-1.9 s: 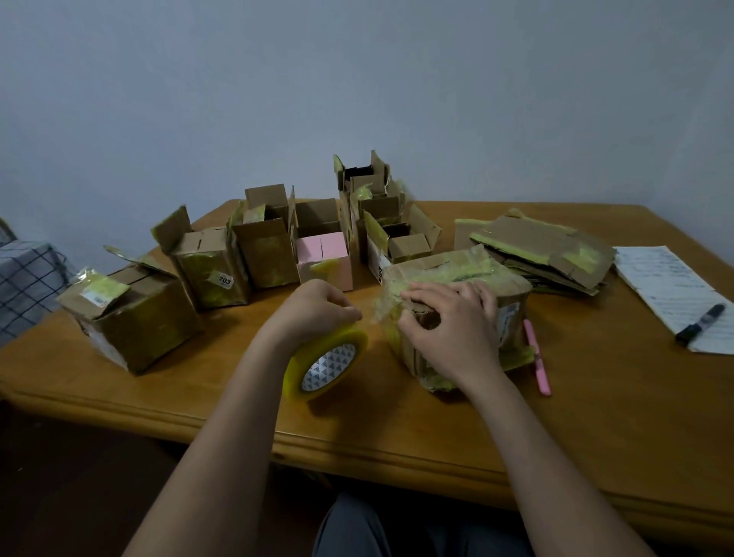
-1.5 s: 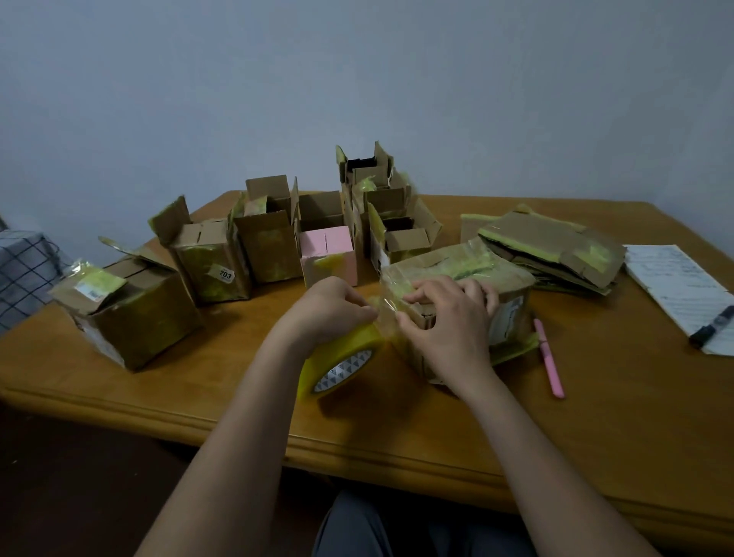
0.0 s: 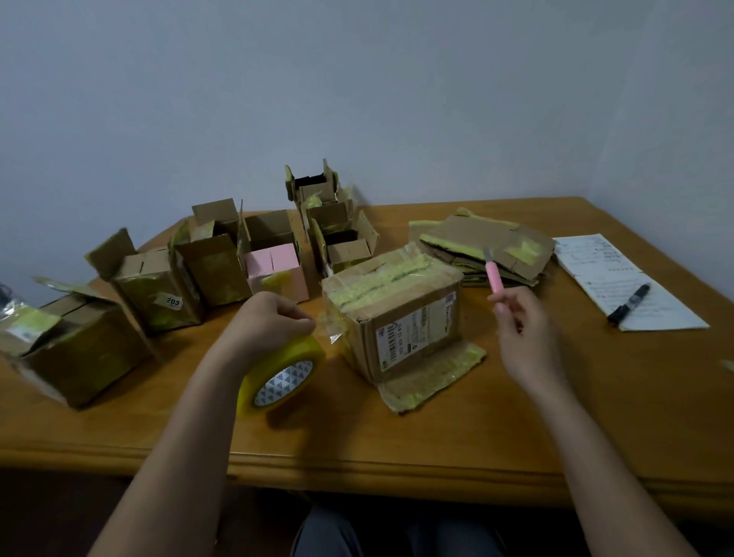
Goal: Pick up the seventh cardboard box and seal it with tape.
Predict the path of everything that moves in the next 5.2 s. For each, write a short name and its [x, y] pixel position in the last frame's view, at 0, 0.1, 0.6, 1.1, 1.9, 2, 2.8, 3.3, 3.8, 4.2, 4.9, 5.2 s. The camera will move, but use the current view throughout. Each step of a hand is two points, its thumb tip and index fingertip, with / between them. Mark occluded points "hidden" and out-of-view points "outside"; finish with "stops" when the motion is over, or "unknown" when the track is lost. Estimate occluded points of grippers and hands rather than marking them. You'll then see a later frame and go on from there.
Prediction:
yellow tape roll: [281, 374] [280, 375] [284, 374] [279, 372] [260, 378] [260, 378] [269, 380] [251, 389] [244, 373] [171, 374] [182, 364] [166, 364]
pink utility knife: [497, 285] [476, 281] [360, 294] [354, 316] [400, 293] [452, 291] [520, 358] stops
left hand: [314, 318]/[316, 323] [313, 317]/[315, 322] [314, 316]/[315, 321] [304, 311]/[304, 317] [274, 312]/[277, 321] [276, 312]/[279, 321] [296, 318]/[296, 326] [259, 326]/[266, 331] [221, 416]/[209, 337] [132, 384]/[118, 341] [191, 343]/[204, 323] [198, 335]/[200, 283]
right hand: [500, 302]/[490, 295] [484, 298]/[463, 281] [339, 292]/[337, 265] [328, 306]/[332, 322] [375, 277]/[369, 295] [430, 272]/[415, 267] [439, 332]/[422, 310] [266, 332]/[272, 344] [282, 319]/[289, 331] [222, 335]/[229, 346] [256, 370]/[272, 372] [264, 349]/[269, 329]

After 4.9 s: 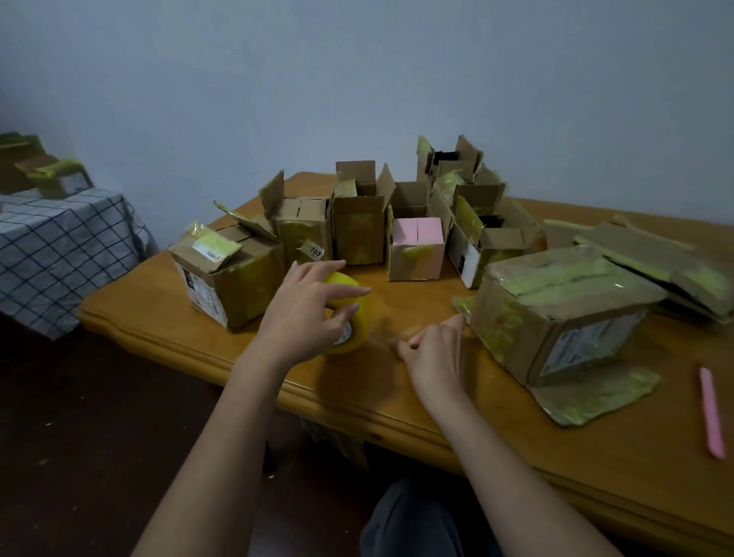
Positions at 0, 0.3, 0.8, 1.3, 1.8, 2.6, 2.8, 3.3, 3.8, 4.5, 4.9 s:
yellow tape roll: [338, 315] [319, 310] stops
worn cardboard box with barcode label: [562, 318] [562, 318] [583, 327] [586, 326] [592, 332] [572, 315] [579, 320] [589, 330] [596, 337] [620, 332] [613, 344]
left hand: [357, 297]/[369, 280] [364, 291]/[374, 240] [495, 324]/[544, 301] [535, 350]/[549, 309] [498, 325]/[512, 281] [518, 303]/[521, 285] [516, 300]/[512, 288] [516, 283]/[510, 300] [524, 299]/[508, 302] [508, 290]/[513, 316] [544, 344]/[512, 297]
right hand: [395, 338]/[409, 344] [428, 321]/[441, 302] [593, 325]/[575, 318] [546, 359]/[579, 326] [641, 323]/[638, 294] [622, 309]/[622, 295] [634, 297]/[643, 290] [657, 289]/[640, 327] [655, 301]/[647, 280] [664, 335]/[680, 295] [663, 328]/[623, 301]

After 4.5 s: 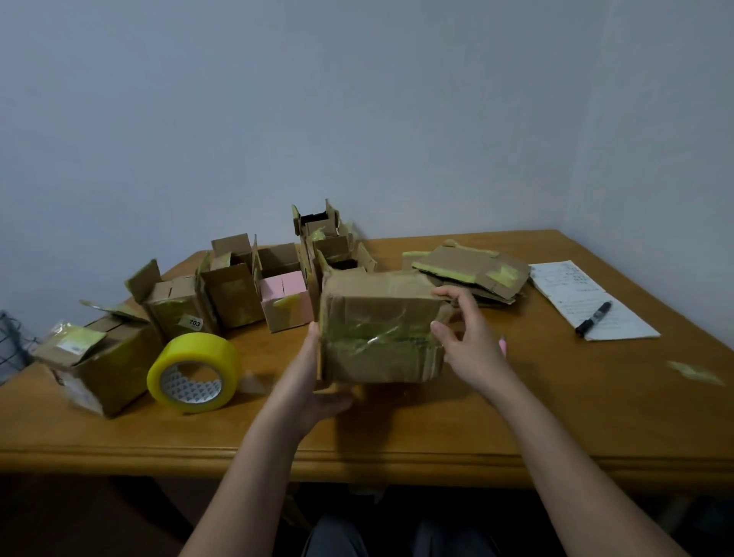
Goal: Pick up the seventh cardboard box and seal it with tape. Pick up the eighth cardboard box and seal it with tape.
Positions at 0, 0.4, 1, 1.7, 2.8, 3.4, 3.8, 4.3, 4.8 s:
worn cardboard box with barcode label: [382, 328] [385, 338] [416, 318] [348, 295] [344, 284] stops
cardboard box with white and blue label: [473, 268] [473, 268] [473, 268] [473, 268] [469, 268] [487, 247] [511, 244] [435, 315] [363, 356]
left hand: [318, 318]/[340, 336] [362, 352]/[342, 322] [386, 333]/[379, 287] [319, 326]/[323, 283] [434, 316]/[438, 296] [437, 317]/[434, 293] [431, 312]/[423, 284] [387, 325]/[370, 294] [336, 366]/[308, 313]
right hand: [430, 323]/[428, 293] [413, 319]/[415, 306] [435, 306]/[442, 283] [367, 299]/[374, 279] [501, 297]/[503, 281] [538, 273]/[537, 263] [584, 269]/[576, 256] [528, 287]/[521, 278] [398, 326]/[419, 270]

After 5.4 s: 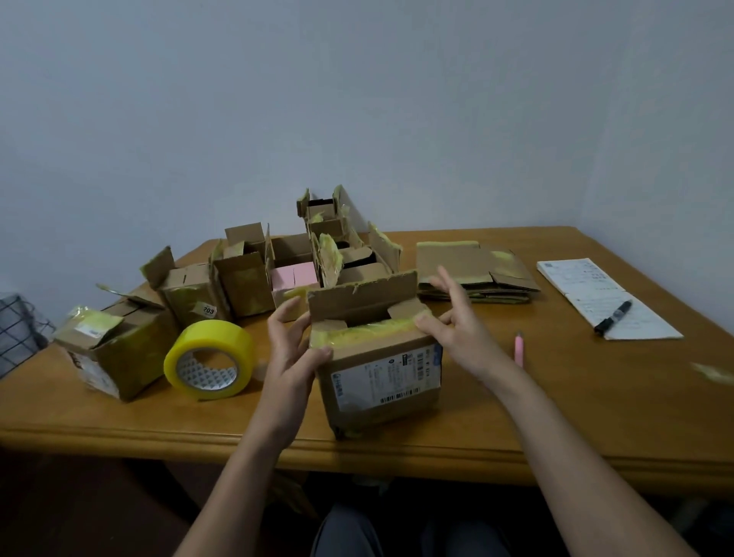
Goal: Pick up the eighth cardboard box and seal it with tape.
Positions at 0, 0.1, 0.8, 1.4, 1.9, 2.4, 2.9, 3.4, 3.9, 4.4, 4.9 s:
yellow tape roll: [210, 359] [210, 359] [210, 359] [210, 359] [210, 359] [218, 357] [225, 361] [226, 364] [199, 335] [260, 285] [368, 261]
cardboard box with white and blue label: [374, 358] [375, 361] [387, 364] [404, 366] [402, 363] stops
left hand: [331, 350]/[306, 297] [331, 350]/[311, 290] [327, 328]/[333, 325] [351, 350]/[356, 340] [353, 348]/[357, 324] [200, 354]/[184, 331] [197, 370]/[196, 368] [196, 369]/[200, 358] [167, 356]/[174, 341] [226, 303]/[235, 287] [350, 268]/[345, 243]
right hand: [411, 312]/[428, 270] [413, 315]/[417, 270] [422, 302]/[411, 311] [442, 326]/[436, 333] [444, 322]/[432, 322] [317, 325]/[298, 315] [285, 357]/[278, 349] [280, 360]/[275, 366] [267, 316]/[261, 322] [350, 306]/[346, 254] [478, 297]/[471, 271]

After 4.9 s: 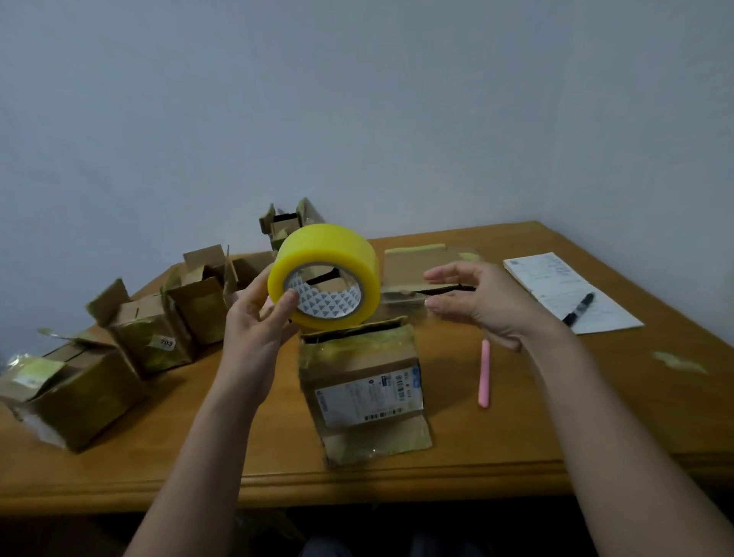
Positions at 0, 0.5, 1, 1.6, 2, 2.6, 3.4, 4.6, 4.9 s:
yellow tape roll: [325, 278] [339, 276] [328, 283] [335, 313] [333, 314] [331, 314] [269, 336] [285, 400] [266, 428]
cardboard box with white and blue label: [362, 379] [362, 379] [362, 379] [362, 379] [362, 379] [360, 386] [353, 382] [377, 357] [382, 353]
left hand: [294, 292]/[291, 265] [307, 289]/[293, 251] [299, 292]/[289, 261] [307, 321]/[298, 288] [307, 325]/[296, 288] [318, 347]/[316, 325] [239, 361]/[229, 318] [295, 347]/[284, 365] [290, 359]/[288, 369]
right hand: [428, 310]/[422, 282] [422, 317]/[427, 315] [422, 301]/[420, 304] [417, 322]/[419, 318] [406, 335]/[414, 334] [372, 347]/[375, 317] [348, 385]/[351, 323] [314, 355]/[327, 335] [338, 345]/[339, 329]

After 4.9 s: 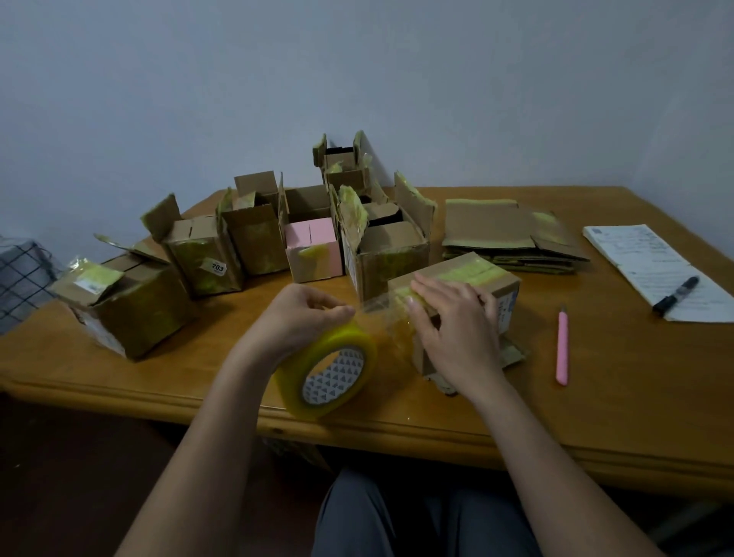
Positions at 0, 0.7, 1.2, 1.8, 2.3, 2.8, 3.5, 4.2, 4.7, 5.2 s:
yellow tape roll: [327, 370] [343, 362] [341, 362] [338, 365] [336, 365] [335, 366] [336, 365] [328, 368] stops
pink utility knife: [562, 347] [562, 347] [558, 346] [491, 308] [449, 326] [451, 325] [431, 326] [425, 320] [564, 332] hidden
left hand: [356, 302]/[352, 312] [379, 304]/[376, 311] [373, 299]/[378, 312] [366, 296]/[373, 314] [360, 297]/[367, 309] [358, 297]/[367, 311] [359, 298]/[365, 309] [343, 296]/[353, 308] stops
right hand: [411, 295]/[409, 277] [394, 305]/[406, 280] [563, 344]/[538, 321] [463, 286]/[460, 275] [411, 314]/[415, 312] [410, 306]/[420, 322] [397, 305]/[405, 324] [391, 305]/[398, 324] [547, 323]/[548, 305] [568, 337]/[552, 303]

